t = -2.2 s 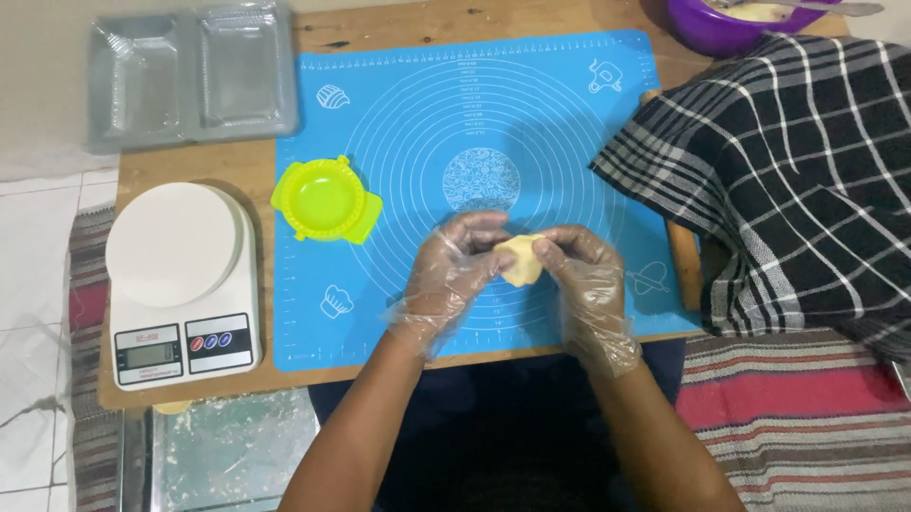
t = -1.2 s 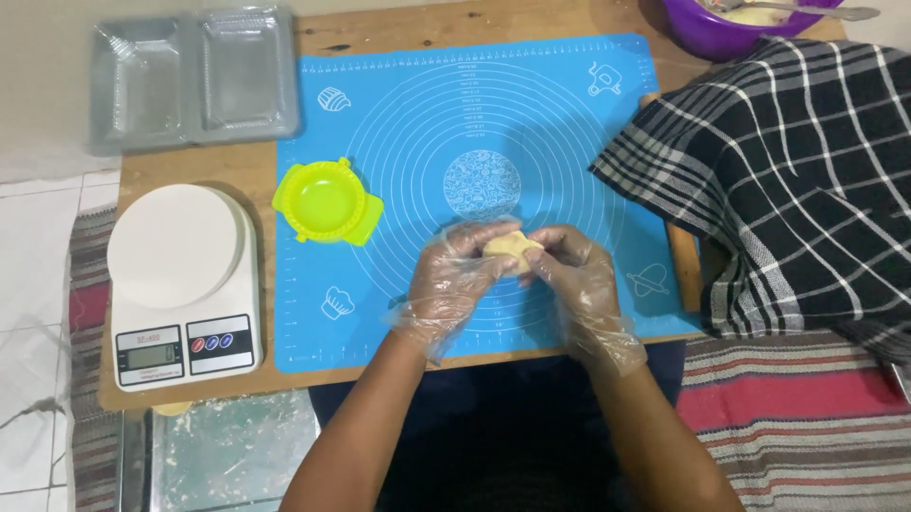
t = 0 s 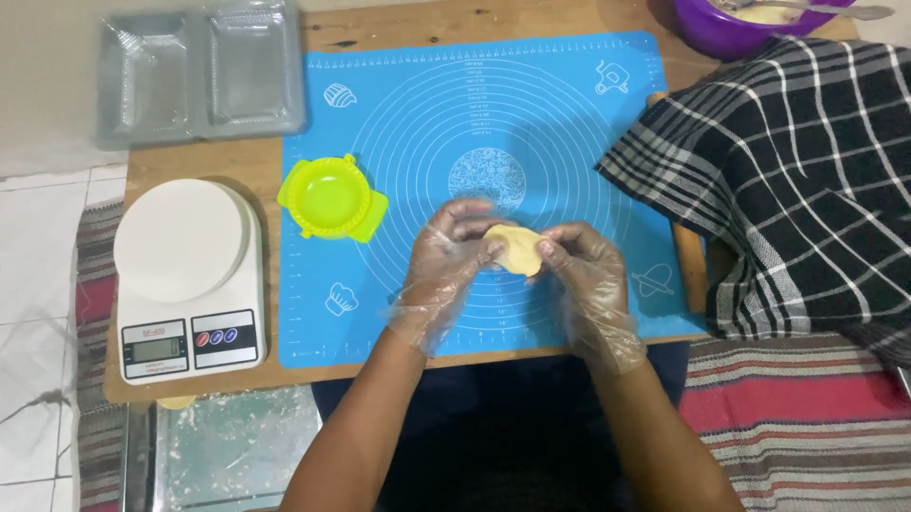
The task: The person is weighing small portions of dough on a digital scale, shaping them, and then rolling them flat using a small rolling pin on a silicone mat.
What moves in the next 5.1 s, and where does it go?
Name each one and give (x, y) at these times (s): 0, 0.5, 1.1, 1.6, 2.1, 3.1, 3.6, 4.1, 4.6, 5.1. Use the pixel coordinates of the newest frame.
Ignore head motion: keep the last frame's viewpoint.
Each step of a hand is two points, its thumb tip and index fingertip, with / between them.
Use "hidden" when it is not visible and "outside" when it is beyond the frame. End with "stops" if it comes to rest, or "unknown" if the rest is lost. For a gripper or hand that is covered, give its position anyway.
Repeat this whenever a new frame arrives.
pale yellow dough piece: (515, 249) (508, 259) (519, 257) (521, 264) (527, 264) (520, 261) (522, 267) (508, 255) (510, 243) (516, 249)
left hand: (509, 243)/(493, 211) (518, 249)/(509, 230) (520, 254)/(511, 229) (515, 262)/(514, 244) (521, 261)/(520, 242) (516, 254)/(515, 234) (514, 255)/(515, 242) (505, 240)/(504, 229) (511, 256)/(504, 224) (524, 264)/(511, 228)
right hand: (534, 242)/(539, 238) (511, 258)/(522, 247) (522, 243)/(528, 232) (523, 248)/(532, 244) (526, 247)/(534, 243) (526, 242)/(526, 238) (524, 246)/(525, 242) (515, 260)/(527, 229) (520, 252)/(535, 235) (534, 243)/(545, 227)

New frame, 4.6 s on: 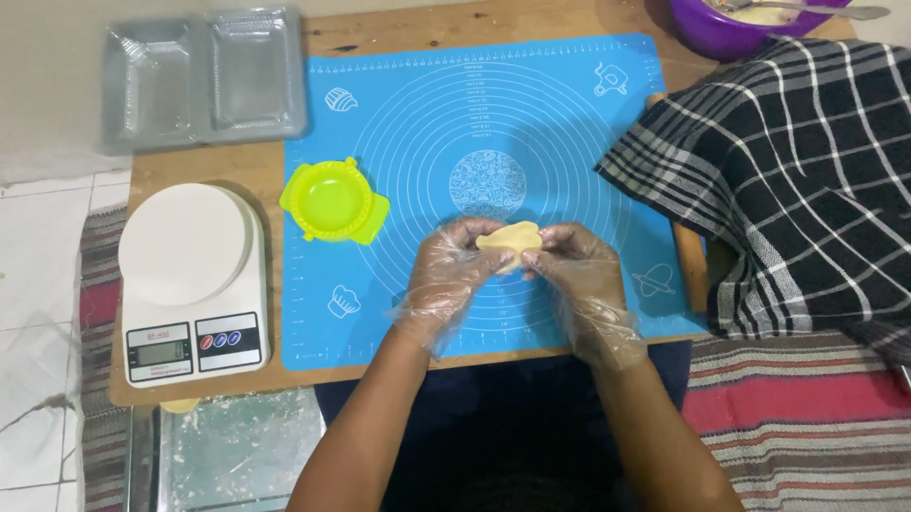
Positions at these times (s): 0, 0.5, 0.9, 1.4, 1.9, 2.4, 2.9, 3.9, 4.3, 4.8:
pale yellow dough piece: (510, 243) (516, 249) (508, 246) (512, 245) (513, 251) (508, 240) (507, 243) (511, 255) (509, 261) (501, 220)
left hand: (511, 256)/(503, 225) (524, 264)/(510, 228) (508, 243)/(495, 231) (510, 242)/(499, 229) (506, 245)/(502, 226) (501, 242)/(493, 220) (508, 252)/(500, 222) (511, 248)/(505, 230) (506, 237)/(507, 226) (496, 198)/(498, 191)
right hand: (520, 253)/(535, 235) (534, 243)/(545, 227) (511, 251)/(530, 231) (508, 255)/(530, 226) (519, 246)/(528, 235) (516, 260)/(532, 225) (518, 257)/(531, 241) (521, 252)/(529, 240) (526, 248)/(526, 238) (545, 255)/(550, 229)

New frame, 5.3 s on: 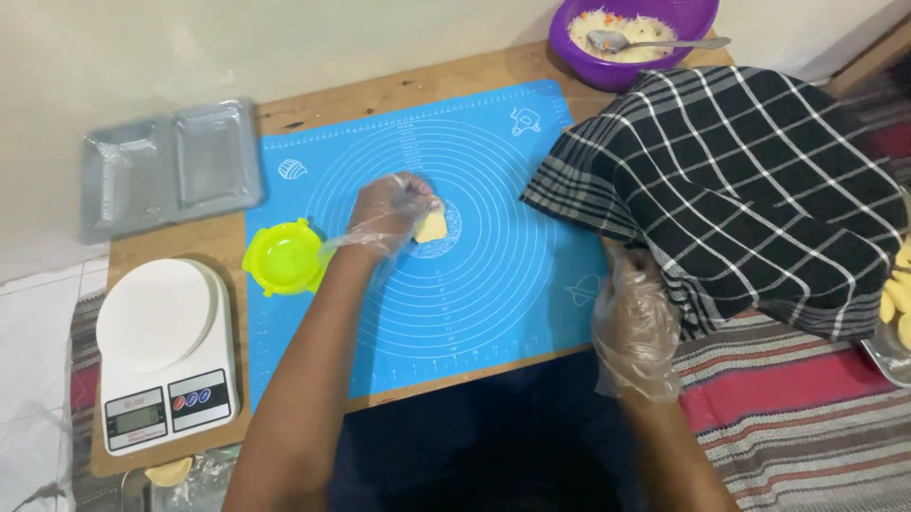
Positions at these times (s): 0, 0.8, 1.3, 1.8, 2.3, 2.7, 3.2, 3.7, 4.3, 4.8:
wooden rolling pin: (615, 249) (574, 322) (621, 270) (579, 247) (486, 168) (436, 212) (438, 216) (438, 218) (436, 232) (439, 216)
black and white checked cloth: (735, 196) (735, 196) (761, 193) (742, 192) stops
left hand: (436, 206)/(433, 200) (424, 216)/(422, 196) (435, 219)/(433, 197) (427, 206)/(428, 193) (406, 196)/(410, 191) (367, 216)/(351, 189) (378, 209)/(365, 180) (388, 224)/(380, 190) (390, 261)/(380, 222) (391, 205)/(368, 185)
right hand: (606, 288)/(609, 253) (622, 374)/(587, 334) (637, 319)/(628, 291) (588, 313)/(579, 291) (513, 233)/(517, 205) (487, 233)/(484, 218) (472, 225)/(470, 210) (457, 202)/(470, 175) (470, 237)/(467, 197) (456, 195)/(465, 167)

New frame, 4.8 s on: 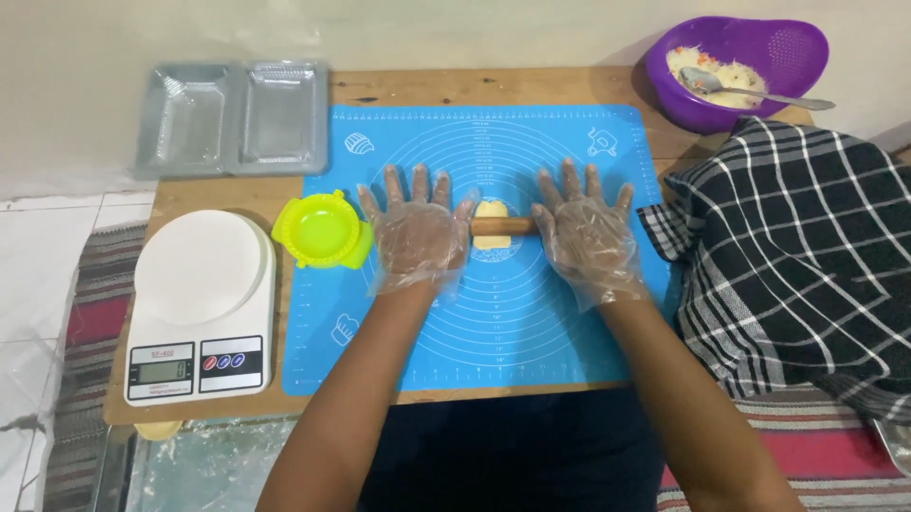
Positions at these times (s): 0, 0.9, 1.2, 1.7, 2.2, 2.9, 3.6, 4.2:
wooden rolling pin: (505, 225) (498, 194) (495, 195) (496, 207) (500, 216) (502, 236) (506, 241) (496, 205)
left hand: (467, 205)/(442, 179) (453, 158)/(442, 121) (452, 160)/(444, 124) (460, 180)/(452, 152) (464, 202)/(456, 174) (461, 245)/(463, 206) (478, 234)/(454, 203) (465, 157)/(444, 122)
right hand: (534, 208)/(542, 180) (514, 156)/(528, 120) (513, 154)/(529, 119) (518, 172)/(532, 142) (525, 195)/(535, 167) (529, 252)/(534, 209) (533, 233)/(526, 207) (509, 156)/(519, 113)

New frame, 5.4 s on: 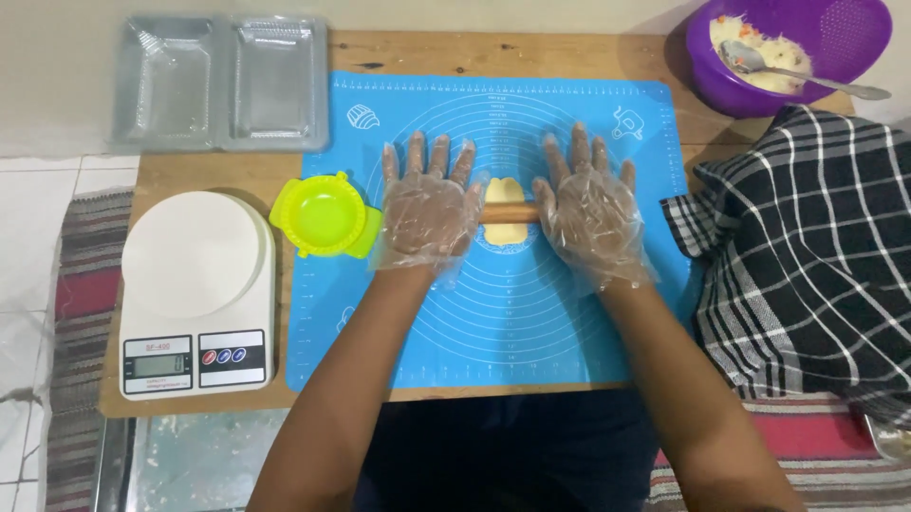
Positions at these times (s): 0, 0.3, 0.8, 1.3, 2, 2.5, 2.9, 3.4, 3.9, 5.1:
wooden rolling pin: (511, 213) (511, 222) (512, 236) (516, 237) (511, 190) (516, 206) (521, 221) (528, 240) (525, 253) (506, 200)
left hand: (479, 184)/(469, 149) (481, 202)/(472, 162) (485, 241)/(474, 193) (484, 233)/(469, 191) (476, 141)/(459, 95) (487, 175)/(476, 131) (491, 205)/(489, 160) (492, 238)/(497, 191) (483, 264)/(482, 215) (467, 152)/(459, 113)
right hand: (536, 184)/(548, 144) (535, 202)/(546, 164) (537, 236)/(540, 193) (546, 233)/(544, 193) (531, 138)/(541, 97) (540, 169)/(548, 132) (550, 201)/(556, 170) (546, 250)/(563, 202) (549, 268)/(556, 222) (533, 159)/(548, 118)

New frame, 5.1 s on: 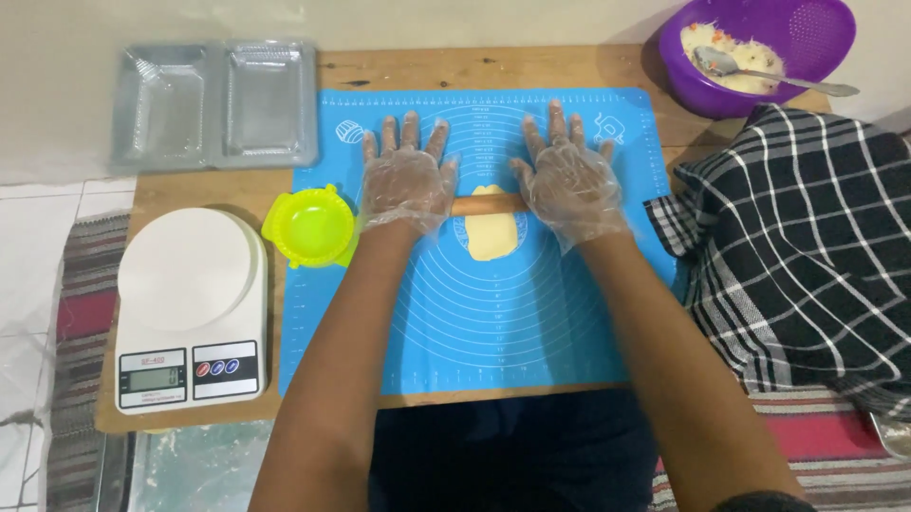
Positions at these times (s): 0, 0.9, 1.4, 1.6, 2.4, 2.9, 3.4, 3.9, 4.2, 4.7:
wooden rolling pin: (491, 205) (500, 249) (501, 246) (498, 226) (507, 251) (508, 250) (493, 213) (486, 190) (485, 183) (486, 195)
left hand: (450, 159)/(442, 123) (463, 239)/(462, 198) (461, 226)/(446, 188) (461, 196)/(444, 163) (475, 244)/(457, 198) (476, 245)/(449, 203) (458, 179)/(431, 145) (442, 143)/(426, 107) (438, 123)/(427, 99) (450, 137)/(433, 95)
right hand: (514, 164)/(529, 125) (521, 266)/(534, 216) (522, 246)/(531, 206) (518, 203)/(529, 173) (528, 268)/(535, 215) (527, 251)/(532, 211) (508, 173)/(519, 137) (494, 137)/(505, 95) (494, 129)/(501, 89) (495, 140)/(514, 98)

